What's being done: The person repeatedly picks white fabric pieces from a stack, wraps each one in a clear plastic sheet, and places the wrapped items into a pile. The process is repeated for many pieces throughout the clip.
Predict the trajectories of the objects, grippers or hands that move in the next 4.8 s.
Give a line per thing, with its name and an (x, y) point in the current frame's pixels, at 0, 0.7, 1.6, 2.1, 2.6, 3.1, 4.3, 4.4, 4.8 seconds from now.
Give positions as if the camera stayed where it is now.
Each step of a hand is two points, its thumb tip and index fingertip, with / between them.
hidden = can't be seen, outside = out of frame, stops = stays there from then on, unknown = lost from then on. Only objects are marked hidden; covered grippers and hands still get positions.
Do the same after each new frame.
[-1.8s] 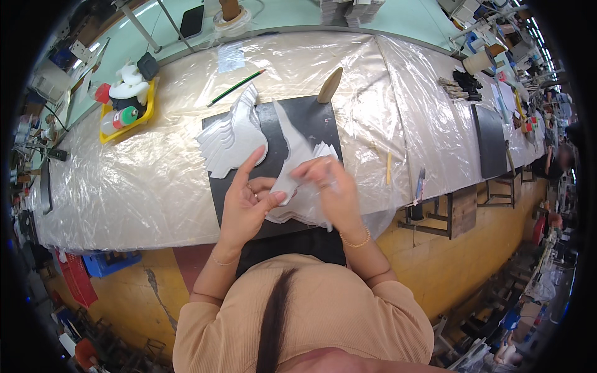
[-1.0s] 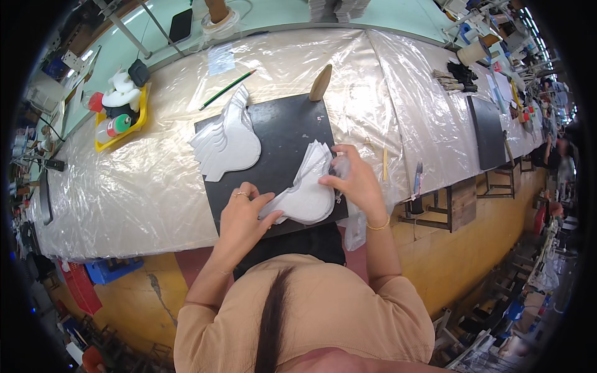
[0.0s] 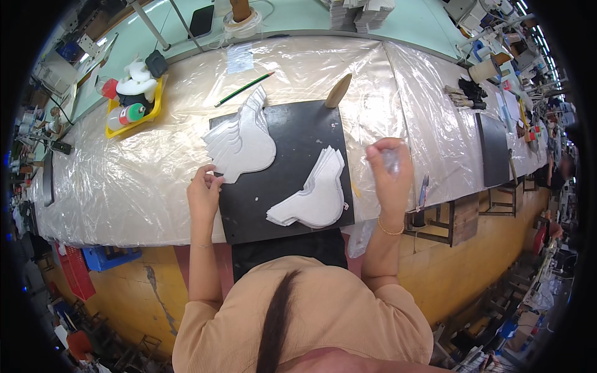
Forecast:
crumpled clear plastic film: (391, 160) (361, 176) (328, 183) (387, 167) (439, 165) (413, 152) (300, 186) (309, 186) (307, 193)
white curved fabric piece: (254, 149) (258, 150) (283, 160) (323, 181) (325, 200) (295, 215) stops
white curved fabric piece: hidden hidden (252, 146) (252, 146) (252, 146) (252, 146) (274, 172) (272, 172) (297, 154)
left hand: (225, 178)/(217, 176) (236, 183)/(230, 184) (288, 193)/(285, 186) (287, 209)/(294, 182) (290, 215)/(296, 194) (304, 223)/(309, 204) (277, 184)/(283, 178) (281, 189)/(286, 185) (287, 194)/(276, 164)
right hand: (370, 148)/(376, 148) (334, 166)/(341, 164) (295, 177)/(295, 176) (377, 142)/(368, 150) (423, 150)/(424, 145) (399, 140)/(404, 143) (276, 193)/(284, 173) (279, 187)/(283, 174) (295, 179)/(294, 182)

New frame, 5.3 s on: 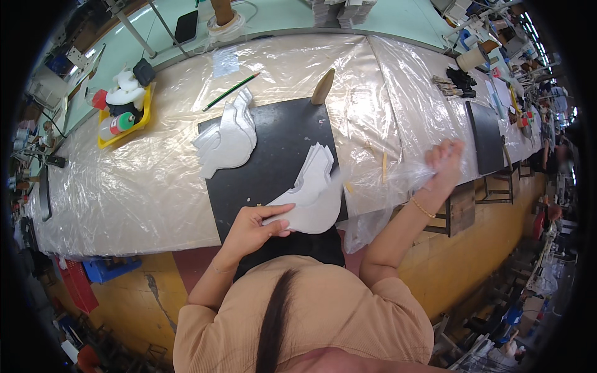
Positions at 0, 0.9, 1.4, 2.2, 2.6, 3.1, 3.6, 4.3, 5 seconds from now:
crumpled clear plastic film: (433, 166) (398, 154) (292, 176) (356, 165) (433, 162) (431, 151) (293, 175) (311, 177) (434, 161)
white curved fabric piece: (233, 145) (241, 145) (269, 154) (306, 181) (315, 201) (296, 209) (296, 209) (296, 209) hidden
white curved fabric piece: hidden hidden (235, 139) (235, 139) (235, 139) (233, 139) (262, 150) (282, 158) (310, 201)
left hand: (288, 221)/(293, 203) (213, 177)/(208, 172) (263, 175)/(257, 158) (275, 200)/(272, 172) (286, 219)/(293, 202) (212, 163)/(200, 157) (242, 171)/(248, 169) (275, 194)/(266, 179) (280, 219)/(290, 201)
right hand: (459, 138)/(448, 141) (372, 140)/(380, 142) (270, 187)/(279, 167) (349, 139)/(340, 152) (461, 135)/(450, 140) (417, 131)/(419, 137) (273, 181)/(282, 162) (283, 175)/(283, 172) (466, 132)/(452, 136)

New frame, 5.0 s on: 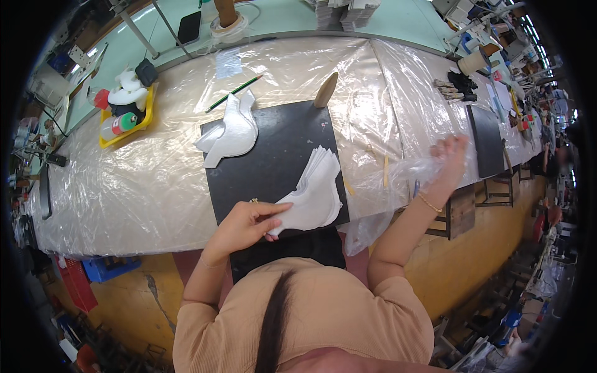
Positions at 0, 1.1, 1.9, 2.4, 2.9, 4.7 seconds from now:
crumpled clear plastic film: (436, 165) (292, 176) (419, 165) (353, 209) (394, 173) (391, 151)
white curved fabric piece: (312, 204) (294, 212) hidden hidden hidden hidden
white curved fabric piece: (236, 135) (265, 159) (316, 201) (308, 202) (314, 203) (322, 187)
left hand: (282, 221)/(292, 204) (258, 172)/(253, 161) (259, 212)/(269, 208) (279, 217)/(278, 206) (277, 213)/(281, 201) (316, 225)/(323, 208)
right hand: (468, 136)/(454, 140) (266, 191)/(277, 168) (441, 125)/(429, 132) (308, 212)/(321, 201) (393, 165)/(391, 160) (362, 147)/(366, 145)

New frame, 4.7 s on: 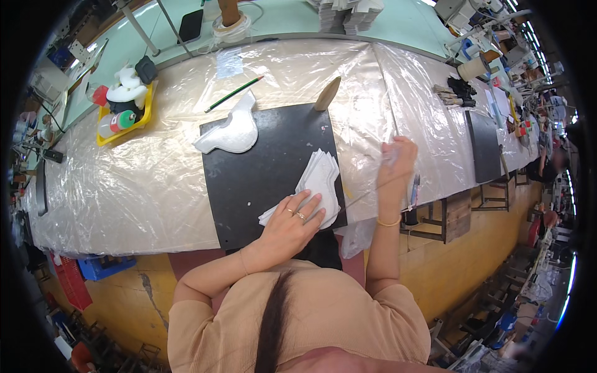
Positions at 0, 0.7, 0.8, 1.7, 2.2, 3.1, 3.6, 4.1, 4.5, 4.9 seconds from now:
crumpled clear plastic film: (391, 156) (359, 170) (385, 166) (352, 174) (305, 188) (386, 176) (405, 162) (373, 137) (432, 155) (388, 157)
white curved fabric piece: (237, 132) (237, 132) (237, 132) (242, 144) (246, 172) (318, 208) (314, 204) stops
left hand: (314, 228)/(322, 212) (316, 229)/(323, 212) (317, 231)/(324, 214) (215, 164)/(218, 164) (275, 186)/(278, 181) (266, 212)/(271, 193) (277, 217)/(270, 198) (302, 228)/(306, 206) (214, 154)/(198, 143) (214, 157)/(209, 147)
right hand: (361, 152)/(366, 149) (343, 167)/(350, 164) (369, 160)/(371, 157) (320, 166)/(330, 156) (272, 203)/(288, 179) (395, 141)/(381, 153) (381, 159)/(392, 146) (364, 128)/(370, 131) (430, 136)/(428, 134) (363, 148)/(369, 143)

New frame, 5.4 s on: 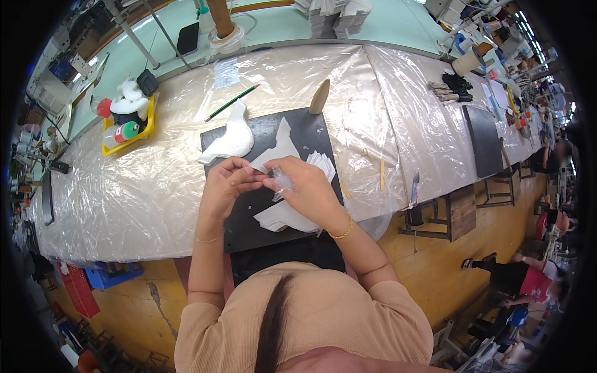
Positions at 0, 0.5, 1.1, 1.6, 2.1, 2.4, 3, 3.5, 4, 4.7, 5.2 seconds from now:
crumpled clear plastic film: (281, 181) (289, 179) (311, 176) (360, 168) (451, 169) (435, 158) (308, 175) (309, 182) (360, 166) (438, 162) (399, 153)
white curved fabric piece: (279, 151) (262, 159) (262, 156) (307, 183) (310, 203) (305, 209) (305, 209) (305, 209) hidden hidden hidden
white curved fabric piece: (234, 139) (234, 139) (234, 139) (234, 139) (234, 139) (234, 139) (268, 153) (260, 164) (305, 184) (309, 207) (309, 207)
left hand: (246, 165)/(250, 166) (261, 173)/(268, 174) (281, 194)/(278, 190) (270, 206)/(280, 191) (281, 225)/(276, 202) (211, 159)/(197, 150) (236, 167)/(240, 164) (276, 186)/(282, 182) (275, 206)/(275, 179) (228, 168)/(209, 152) (203, 162)/(196, 158)
right hand: (268, 183)/(270, 167) (265, 198)/(279, 168) (288, 171)/(284, 173) (363, 141)/(346, 154) (466, 147)/(457, 150) (420, 142)/(431, 145) (283, 185)/(293, 164) (281, 185)/(287, 173) (349, 143)/(344, 147) (438, 140)/(436, 145) (376, 139)/(387, 140)

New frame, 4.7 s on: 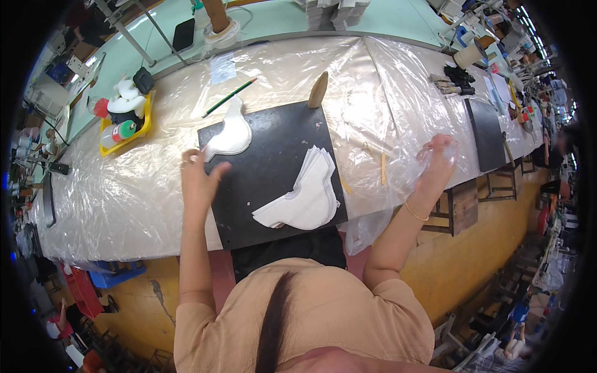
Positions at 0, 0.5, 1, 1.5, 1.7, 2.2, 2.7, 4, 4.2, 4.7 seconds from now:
crumpled clear plastic film: (440, 157) (400, 148) (336, 165) (295, 175) (307, 176) (372, 169) (447, 160) (292, 174) (291, 174) (289, 187)
white curved fabric piece: (231, 135) (231, 137) (234, 143) (227, 164) (245, 141) (311, 185) (282, 217) stops
white curved fabric piece: hidden hidden hidden (225, 138) (225, 138) (225, 138) (225, 138) (247, 154) (230, 151) (286, 145)
left hand: (226, 164)/(206, 148) (201, 158)/(194, 154) (208, 161)/(210, 163) (266, 178)/(270, 174) (267, 186)/(265, 177) (267, 210)/(275, 189) (260, 209)/(253, 192) (252, 172)/(258, 165) (258, 173)/(263, 168) (269, 183)/(258, 159)
right hand: (440, 134)/(438, 140) (376, 133)/(387, 134) (307, 160)/(316, 151) (265, 183)/(272, 167) (277, 173)/(276, 169) (386, 128)/(373, 137) (466, 137)/(456, 141) (262, 191)/(271, 161) (259, 195)/(272, 166) (275, 173)/(279, 170)

